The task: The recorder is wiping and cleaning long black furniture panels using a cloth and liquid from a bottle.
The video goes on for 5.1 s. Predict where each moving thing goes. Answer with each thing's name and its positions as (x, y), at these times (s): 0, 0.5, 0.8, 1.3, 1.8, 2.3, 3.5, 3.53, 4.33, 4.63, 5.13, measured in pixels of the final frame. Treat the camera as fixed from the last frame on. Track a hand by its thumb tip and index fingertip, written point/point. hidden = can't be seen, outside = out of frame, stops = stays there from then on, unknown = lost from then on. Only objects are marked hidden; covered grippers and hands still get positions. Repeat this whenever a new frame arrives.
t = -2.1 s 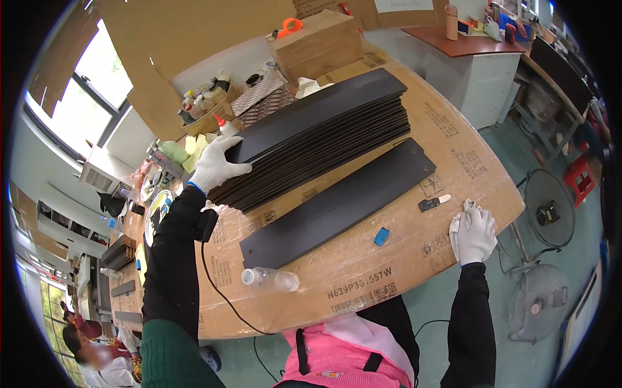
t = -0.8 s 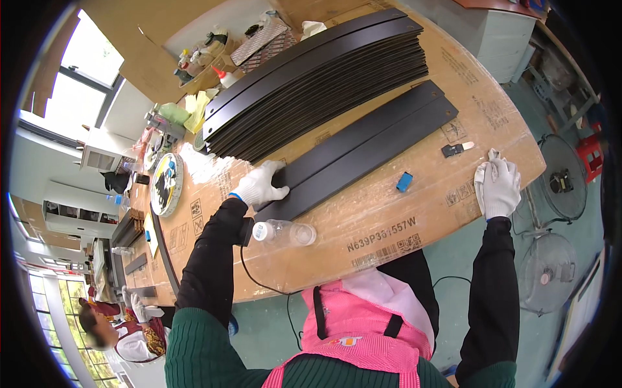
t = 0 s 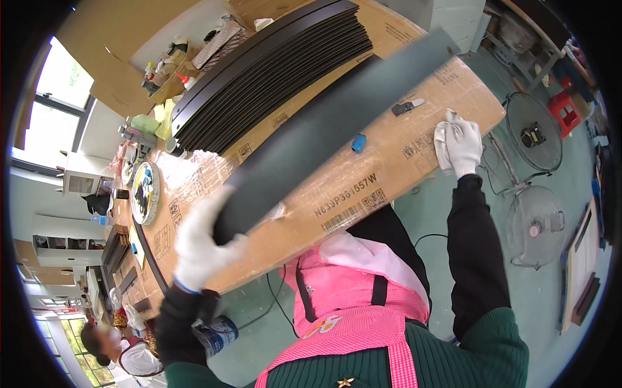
long black panel: (330, 131) (384, 187) (367, 199) (368, 198) (376, 190) (375, 190) (367, 195) (362, 197) (391, 198) (405, 198) (397, 195)
white cloth: (443, 141) (364, 189) (413, 157) (383, 171) (442, 120) (408, 158) (329, 229) (319, 235) (496, 154) (409, 186) (423, 149)
left hand: (239, 234)/(231, 187) (307, 242)/(301, 213) (315, 250)/(302, 216) (312, 250)/(300, 219) (334, 236)/(319, 206) (290, 265)/(263, 233) (292, 257)/(274, 234) (291, 257)/(273, 234) (319, 277)/(311, 257) (342, 227)/(371, 256) (333, 233)/(350, 271)
right hand: (449, 129)/(455, 125) (370, 202)/(366, 187) (417, 153)/(419, 152) (388, 170)/(390, 167) (437, 122)/(445, 118) (389, 160)/(394, 156) (306, 234)/(307, 226) (292, 247)/(293, 238) (497, 126)/(499, 128) (413, 193)/(412, 183) (418, 144)/(425, 145)

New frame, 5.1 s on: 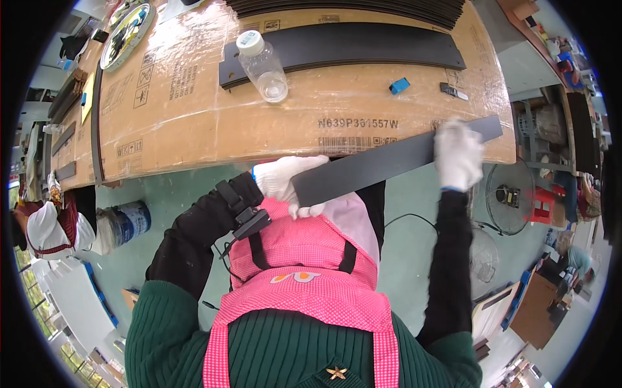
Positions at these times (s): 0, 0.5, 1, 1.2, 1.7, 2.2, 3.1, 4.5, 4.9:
long black panel: (403, 155) (345, 147) (341, 131) (346, 129) (344, 128) (340, 129) stops
white cloth: (447, 134) (463, 118) (453, 128) (486, 144) (471, 132) (420, 120) (398, 120) (445, 113) (402, 115)
clear plastic bottle: (262, 68) (262, 68) (262, 68) (262, 68) (262, 68) (262, 68) (319, 54) (383, 100) (259, 55)
left hand: (324, 154)/(323, 203) (226, 149)/(239, 189) (213, 158)/(206, 127) (218, 156)/(212, 117) (273, 151)/(269, 114) (274, 152)/(268, 115) (323, 80)/(301, 48) (351, 102)/(370, 79) (278, 80)/(256, 47)
right hand: (447, 127)/(450, 132) (464, 112)/(468, 114) (457, 119)/(466, 116) (488, 135)/(492, 136) (476, 123)/(476, 130) (414, 134)/(415, 129) (400, 130)/(401, 123) (438, 120)/(446, 113) (400, 118)/(405, 119)

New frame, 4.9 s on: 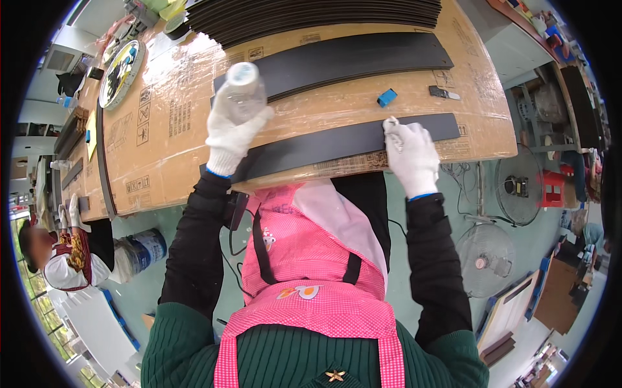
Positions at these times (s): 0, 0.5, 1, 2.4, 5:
white cloth: (393, 128) (415, 125) (285, 150) (244, 169) (381, 141)
clear plastic bottle: (243, 94) (187, 125) (149, 153) (153, 150) (167, 150)
left hand: (268, 112)/(243, 81) (220, 136)/(195, 113) (172, 146)/(150, 140) (195, 151)/(175, 139) (204, 147)/(183, 141)
right hand: (390, 131)/(396, 131) (412, 129)/(418, 129) (293, 157)/(292, 153) (222, 185)/(221, 176) (369, 136)/(374, 122)

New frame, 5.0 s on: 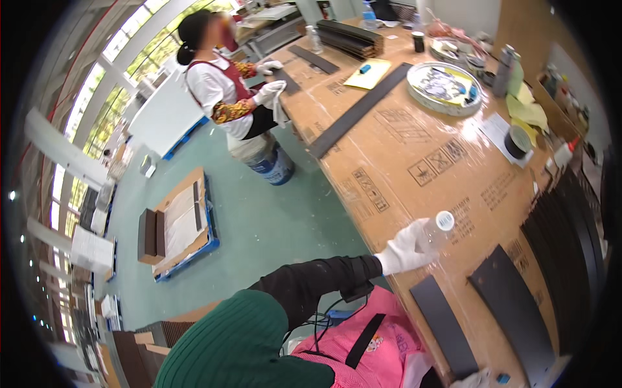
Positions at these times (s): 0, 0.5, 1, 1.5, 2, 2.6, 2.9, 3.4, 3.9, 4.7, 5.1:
clear plastic bottle: (432, 234) (437, 238) (441, 235) (442, 238) (447, 239) (446, 241) (446, 240) (447, 241) (447, 241) (446, 236) (448, 235)
right hand: (473, 373)/(484, 369) (483, 372)/(490, 369) stops

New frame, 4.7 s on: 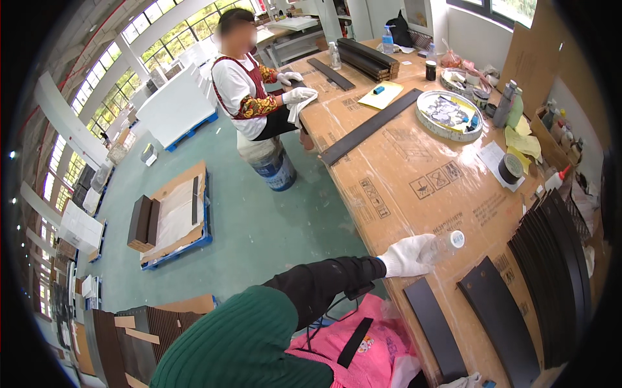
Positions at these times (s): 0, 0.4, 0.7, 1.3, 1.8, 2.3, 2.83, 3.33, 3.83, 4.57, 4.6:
long black panel: (436, 330) (436, 330) (436, 330) (436, 330) (436, 330) (436, 330) (436, 330) (436, 330) (436, 330) (451, 374) (450, 373)
white cloth: (465, 382) (464, 385) (465, 386) (468, 382) (467, 382) (467, 382) (461, 385) outside (441, 329) outside outside
clear plastic bottle: (440, 248) (442, 248) (444, 248) (442, 245) (443, 249) (442, 251) (442, 248) (442, 250) (425, 223) (450, 257) (450, 257)
left hand: (431, 268)/(433, 238) (433, 268)/(435, 238) (433, 267)/(436, 240) (431, 271)/(435, 241) (432, 269)/(433, 246) (431, 274)/(434, 240) (431, 270)/(433, 243) (432, 267)/(432, 251) (420, 247)/(420, 218) (438, 379)/(466, 361) (438, 381)/(465, 363)
right hand: (472, 378)/(480, 374) (473, 378)/(481, 375) (472, 379)/(482, 376) (471, 378)/(480, 375) (471, 378)/(480, 374) (471, 377)/(480, 374) (474, 377)/(477, 376) (469, 378)/(476, 377) (436, 335)/(444, 330) outside unknown

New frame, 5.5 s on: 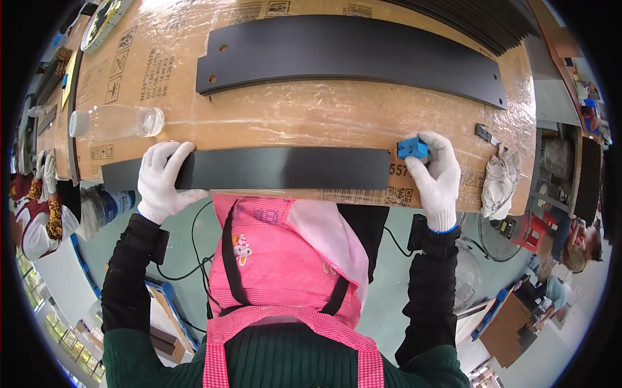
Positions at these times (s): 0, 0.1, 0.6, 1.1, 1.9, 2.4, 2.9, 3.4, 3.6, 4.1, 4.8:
small blue edge trimmer: (412, 148) (413, 147) (409, 148) (408, 150) (409, 156) (406, 173) (398, 182) (395, 183) (412, 183) (436, 143) (433, 145)
left hand: (210, 192)/(189, 144) (210, 191)/(188, 144) (210, 193)/(187, 147) (210, 194)/(184, 145) (208, 193)/(183, 144) (206, 191)/(182, 143) (205, 189)/(181, 141) (205, 187)/(183, 141) (202, 186)/(183, 141) (252, 202)/(252, 163) (324, 198)/(351, 181)
right hand: (408, 159)/(417, 134) (408, 158)/(418, 133) (399, 156)/(412, 134) (402, 157)/(415, 137) (401, 162)/(419, 143) (397, 174)/(414, 158) (391, 183)/(404, 167) (393, 189)/(401, 172) (402, 191)/(416, 170) (429, 150)/(447, 132) (425, 150)/(444, 132)

